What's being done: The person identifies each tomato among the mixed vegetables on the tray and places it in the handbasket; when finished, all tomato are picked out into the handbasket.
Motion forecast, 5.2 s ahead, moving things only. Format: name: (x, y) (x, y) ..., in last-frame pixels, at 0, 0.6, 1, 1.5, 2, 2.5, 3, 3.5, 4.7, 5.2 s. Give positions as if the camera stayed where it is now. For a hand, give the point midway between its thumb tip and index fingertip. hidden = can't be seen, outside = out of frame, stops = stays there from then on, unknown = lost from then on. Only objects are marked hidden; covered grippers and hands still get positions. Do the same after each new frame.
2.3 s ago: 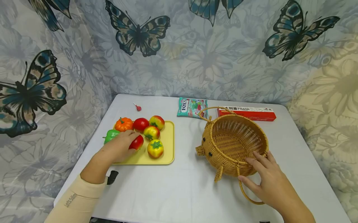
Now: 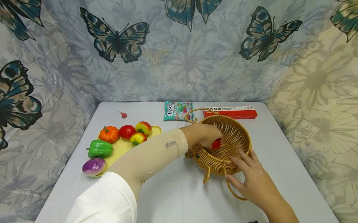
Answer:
red tomato: (214, 143) (205, 148) stops
yellow-red tomato: (143, 157) (143, 157) (143, 157) (143, 157) (143, 157) (142, 156) (144, 153) (160, 134) (218, 141) (223, 151)
left hand: (223, 145) (227, 140) (201, 129) (161, 141) (153, 154) (151, 158) (152, 155) (168, 137) (227, 143) (232, 153)

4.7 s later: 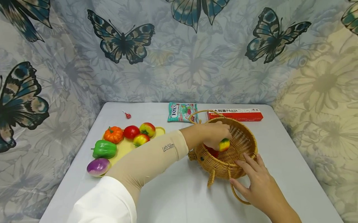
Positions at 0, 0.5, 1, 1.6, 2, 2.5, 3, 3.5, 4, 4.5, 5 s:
yellow-red tomato: (223, 144) (228, 154) (236, 156) stops
yellow-red tomato: (142, 141) (142, 141) (142, 141) (142, 141) (142, 141) (142, 141) (142, 142) (143, 143) (154, 132) (188, 124) (217, 129)
left hand: (231, 146) (237, 156) (236, 152) (198, 129) (163, 129) (150, 139) (148, 141) (149, 141) (160, 132) (194, 123) (223, 129)

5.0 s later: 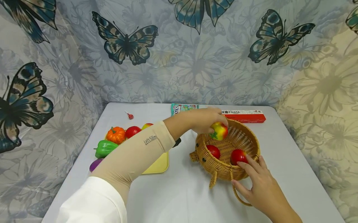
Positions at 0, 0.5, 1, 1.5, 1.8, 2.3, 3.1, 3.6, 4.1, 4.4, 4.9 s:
yellow-red tomato: (219, 131) (223, 145) (224, 140) (226, 146) stops
yellow-red tomato: (149, 128) (149, 128) (149, 128) (149, 128) (149, 128) (149, 128) (150, 131) (152, 130) (168, 125) (188, 122) (221, 132)
left hand: (225, 131) (231, 145) (231, 143) (220, 132) (198, 126) (170, 126) (157, 131) (159, 132) (176, 128) (195, 125) (227, 135)

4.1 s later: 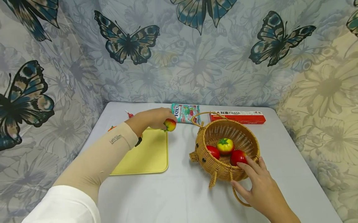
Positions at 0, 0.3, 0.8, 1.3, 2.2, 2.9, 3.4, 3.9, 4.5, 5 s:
yellow-red tomato: (169, 125) (188, 122) (221, 132) (223, 142) (213, 140) stops
red tomato: (134, 133) (134, 133) (134, 133) (134, 133) (134, 133) (134, 133) (134, 133) (136, 132) (137, 132) (147, 127)
left hand: (176, 127) (195, 125) (228, 135) (229, 144) (231, 139) (181, 125) (147, 131) (144, 135) (144, 134) (155, 130)

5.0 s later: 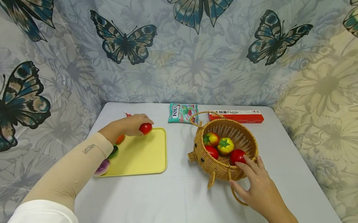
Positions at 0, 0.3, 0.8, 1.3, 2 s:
red tomato: (145, 128) (156, 124) (182, 119) (208, 126) (226, 150)
left hand: (153, 130) (164, 126) (190, 122) (216, 128) (234, 153)

